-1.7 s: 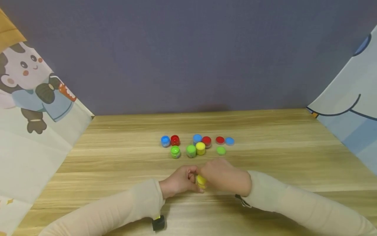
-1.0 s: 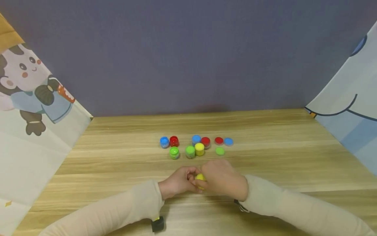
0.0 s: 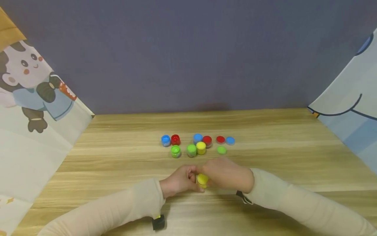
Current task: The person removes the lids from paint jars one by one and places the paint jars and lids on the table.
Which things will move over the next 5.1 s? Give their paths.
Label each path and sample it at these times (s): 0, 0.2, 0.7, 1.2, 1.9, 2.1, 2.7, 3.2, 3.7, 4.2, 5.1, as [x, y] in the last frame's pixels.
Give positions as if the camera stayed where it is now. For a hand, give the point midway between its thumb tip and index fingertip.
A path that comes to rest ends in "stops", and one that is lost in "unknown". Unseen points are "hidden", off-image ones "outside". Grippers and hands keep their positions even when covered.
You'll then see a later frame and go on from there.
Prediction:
yellow paint jar: [202, 184] [201, 184] [201, 184] [201, 185] hidden hidden hidden [200, 184] [201, 184] [201, 183] [179, 168]
yellow jar lid: [202, 178] [202, 177] [200, 177] [201, 178] [201, 176] [201, 176] [201, 177] [202, 178] [203, 178] [206, 177] [227, 166]
left hand: [207, 184] [207, 184] [206, 186] [206, 185] [205, 186] [206, 186] [205, 186] [205, 187] [206, 186] [206, 186] [182, 172]
right hand: [203, 180] [201, 182] [203, 182] [203, 181] [203, 183] [202, 182] [204, 183] [207, 185] [208, 184] [211, 183] [231, 170]

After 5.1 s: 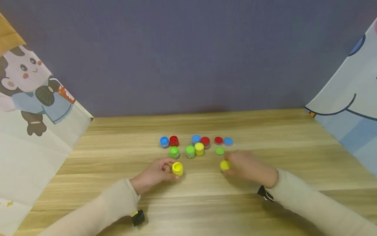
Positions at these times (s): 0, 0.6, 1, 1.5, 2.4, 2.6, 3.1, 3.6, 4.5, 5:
yellow paint jar: [177, 169] [166, 163] [162, 158] [163, 153] stops
yellow jar lid: [225, 166] [230, 154] [229, 151] [228, 150] hidden hidden hidden hidden hidden [229, 151]
red paint jar: [206, 144] [206, 144] [206, 144] [206, 144] [206, 144] [206, 144] [205, 143] [205, 142] [210, 153] [204, 166]
red jar lid: [206, 140] [206, 140] [206, 140] [206, 140] [206, 140] [206, 140] [205, 140] [205, 139] [210, 150] [204, 163]
left hand: [181, 173] [169, 167] [164, 162] [165, 157] [166, 155] [166, 155] [167, 155] [162, 154] [172, 158] [189, 169]
right hand: [229, 170] [234, 158] [234, 156] [233, 155] [221, 151] [214, 148] [209, 144] [207, 145] [212, 156] [206, 169]

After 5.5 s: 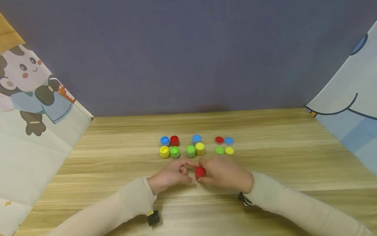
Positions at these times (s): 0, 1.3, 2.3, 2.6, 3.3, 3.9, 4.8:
left hand: [196, 176] [204, 182] stops

